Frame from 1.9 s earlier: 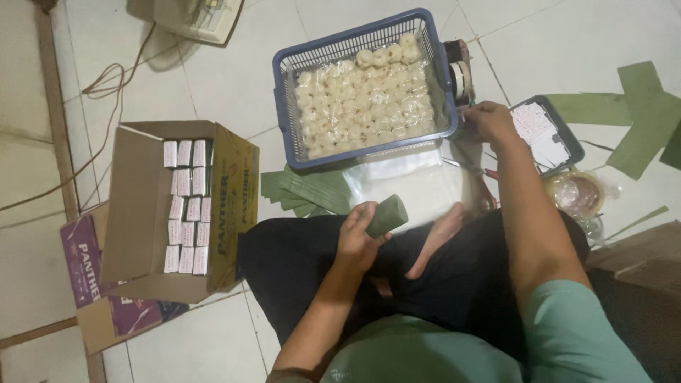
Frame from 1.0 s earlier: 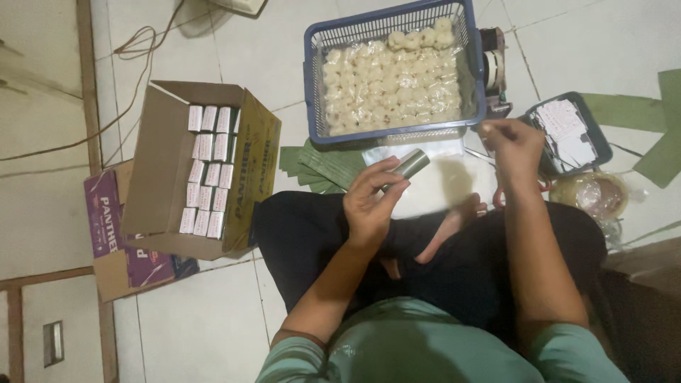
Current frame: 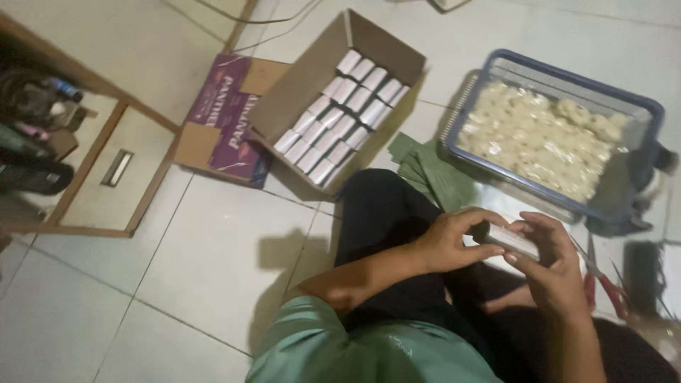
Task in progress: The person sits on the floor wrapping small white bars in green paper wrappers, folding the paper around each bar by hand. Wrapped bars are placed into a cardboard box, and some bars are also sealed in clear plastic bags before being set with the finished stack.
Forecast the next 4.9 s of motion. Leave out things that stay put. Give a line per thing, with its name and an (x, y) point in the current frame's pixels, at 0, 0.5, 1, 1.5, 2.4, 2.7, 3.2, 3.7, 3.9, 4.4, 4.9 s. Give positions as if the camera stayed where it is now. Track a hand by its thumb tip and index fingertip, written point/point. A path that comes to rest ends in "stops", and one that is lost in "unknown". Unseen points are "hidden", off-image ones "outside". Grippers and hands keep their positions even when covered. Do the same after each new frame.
green leaf-wrapped packet with label: (509, 242) (349, 70) (331, 85) stops
translucent plastic sheet: hidden hidden hidden hidden (536, 247) (536, 247) (536, 247) (535, 240) (542, 245) (539, 249) (496, 216)
left hand: (501, 253)/(503, 223) (358, 82)/(343, 70) (334, 98)/(331, 84) (379, 67)/(367, 48) (475, 225)/(473, 223) (509, 198)/(500, 194) (496, 267)/(502, 254) (500, 252)/(499, 252) (499, 237)/(492, 235) (496, 242)/(491, 243) (454, 189)/(457, 184)
right hand: (512, 259)/(525, 219) (468, 222)/(487, 188) (456, 252)/(468, 232) (540, 262)/(558, 248) (549, 244)/(552, 240) (551, 242)/(552, 240) (543, 238)/(542, 226) (542, 240)/(549, 230) (544, 239)/(551, 230) (553, 244)/(556, 239) (515, 241)/(505, 233)

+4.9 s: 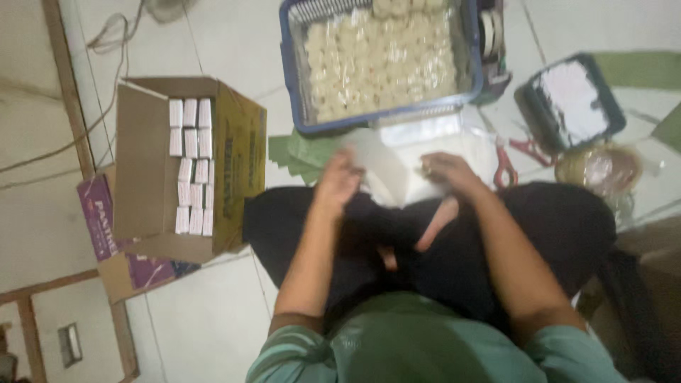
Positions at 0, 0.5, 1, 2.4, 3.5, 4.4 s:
translucent plastic sheet: (375, 165) outside outside (355, 181) (384, 177) (420, 165)
small white food piece: hidden hidden hidden (375, 170) (398, 171) (445, 160)
left hand: (348, 149)/(350, 141) outside (380, 47)/(386, 25) (345, 161)/(367, 129) (400, 169)/(383, 151) (294, 152)/(293, 149)
right hand: (423, 161)/(417, 156) (414, 171)/(409, 165) (407, 180)/(403, 173) (370, 211)/(373, 179) (400, 186)/(414, 159) (445, 165)/(449, 148)

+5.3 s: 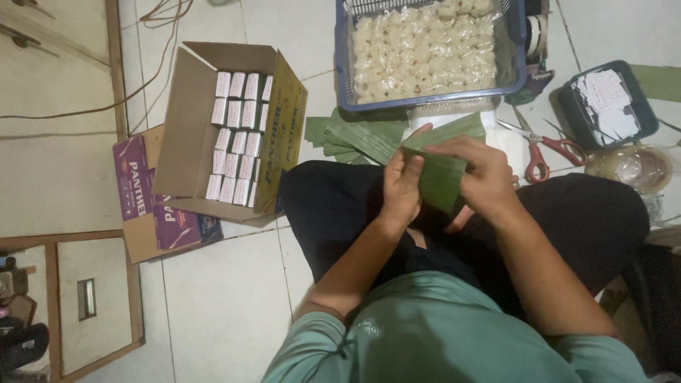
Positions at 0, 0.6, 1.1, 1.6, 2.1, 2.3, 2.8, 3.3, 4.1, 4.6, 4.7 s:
green leaf wrapper: (441, 170) (423, 135) (429, 139) (414, 132) (439, 141) (433, 152) (434, 166) (450, 163) (453, 158) (431, 151) (427, 149)
clear plastic wrapper: hidden hidden hidden hidden hidden hidden (455, 123) (455, 123) (455, 119) (413, 153) (421, 151)
left hand: (415, 159)/(425, 137) (413, 147)/(409, 132) (429, 153)/(418, 139) (407, 140)/(400, 129) (432, 155)/(431, 138) (422, 168)/(430, 144) (434, 163)/(436, 155) (448, 107)/(419, 103) (436, 116)/(427, 114) (394, 156)/(396, 153) (404, 151)/(405, 141)
right hand: (442, 164)/(429, 143) (464, 138)/(468, 135) (445, 158)/(452, 156) (631, 160)/(640, 163) (432, 179)/(447, 134) (428, 178)/(435, 148) (436, 181)/(450, 163) (445, 163)/(452, 146) (445, 157)/(456, 131) (441, 152)/(448, 138) (436, 153)/(445, 137)

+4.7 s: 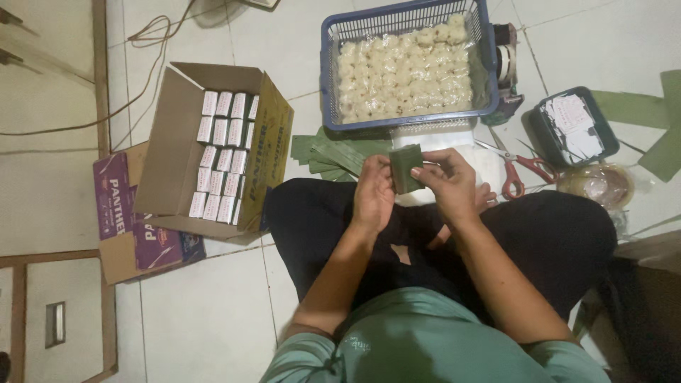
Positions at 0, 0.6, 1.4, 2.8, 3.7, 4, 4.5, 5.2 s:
green leaf wrapper: (406, 168) (408, 164) (401, 188) (405, 191) (392, 173) (393, 176) (383, 193) (382, 192)
clear plastic wrapper: (402, 170) (408, 164) (401, 188) (405, 191) (392, 173) (393, 176) (383, 193) (384, 192)
white printed paper label: hidden hidden hidden (563, 111) (567, 114) (432, 216) (399, 186) (378, 198)
left hand: (385, 170)/(387, 161) (417, 166)/(408, 145) (406, 183)/(402, 168) (413, 184)/(409, 169) (399, 163)/(389, 152) (403, 170)/(395, 149) (398, 188)/(379, 153) (377, 190)/(379, 159)
right hand: (416, 172)/(424, 157) (424, 174)/(428, 168) (571, 115)/(574, 110) (546, 124)/(570, 116) (584, 111)/(575, 112) (445, 206)/(439, 187) (407, 181)/(411, 174) (405, 193)/(410, 174)

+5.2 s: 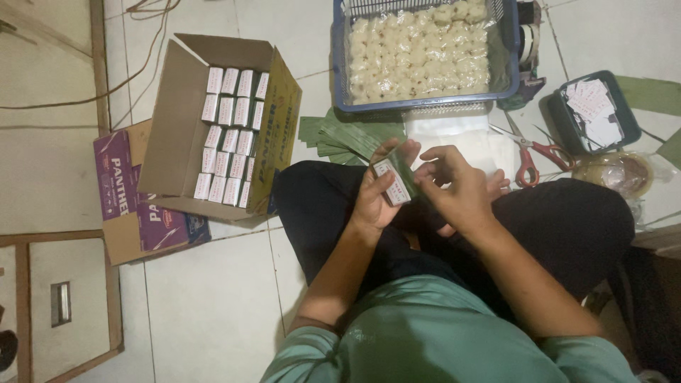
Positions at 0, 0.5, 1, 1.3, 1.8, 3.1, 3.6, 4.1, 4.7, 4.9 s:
green leaf wrapper: (396, 177) (402, 165) (400, 150) (412, 152) (433, 167) (455, 149) (421, 170) (254, 105) (283, 147) (284, 145)
clear plastic wrapper: (398, 177) (404, 165) (402, 150) (412, 152) (433, 167) (455, 149) (421, 170) (254, 105) (283, 147) (284, 145)
white printed paper label: (392, 182) (407, 168) (412, 145) hidden hidden hidden (423, 164) (253, 104) (285, 144) (285, 141)
left hand: (391, 174)/(393, 141) (413, 165)/(402, 134) (415, 151)/(403, 126) (416, 158)/(407, 132) (423, 155)/(424, 152) (446, 165)/(443, 154) (416, 187)/(409, 156) (263, 121)/(243, 119) (288, 155)/(285, 154) (288, 153)/(285, 149)
right hand: (420, 178)/(426, 158) (423, 173)/(434, 146) (415, 171)/(424, 140) (427, 166)/(425, 139) (545, 77)/(544, 79) (461, 163)/(473, 163) (432, 181)/(423, 153) (380, 166)/(378, 125) (384, 187)/(379, 165) (386, 192)/(382, 170)

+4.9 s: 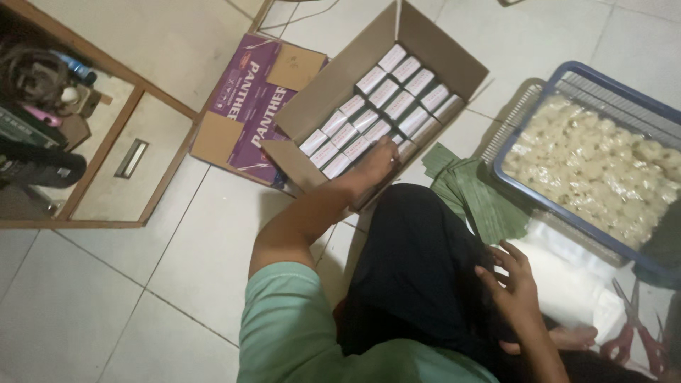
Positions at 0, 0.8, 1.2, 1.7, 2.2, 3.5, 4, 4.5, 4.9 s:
translucent plastic sheet: hidden (558, 290) (549, 282) (550, 285) (533, 260) (603, 126) (579, 254) (601, 286) (573, 316)
small white food piece: hidden hidden hidden hidden hidden hidden (579, 263) (594, 294) (592, 285)
left hand: (399, 162)/(398, 156) (532, 282)/(540, 276) (530, 302)/(521, 292) (534, 290)/(525, 278) (524, 234)/(528, 232) (587, 174)/(607, 170) (563, 253)/(551, 253) (596, 285)/(598, 249) (601, 281)/(591, 218)
right hand: (479, 271)/(488, 248) (631, 308)/(630, 305) (657, 303)/(669, 304) (663, 308)/(679, 314) (633, 299)/(639, 296) (571, 283)/(573, 277) (578, 275)/(618, 263) (568, 295)/(624, 288) (582, 303)/(611, 290)

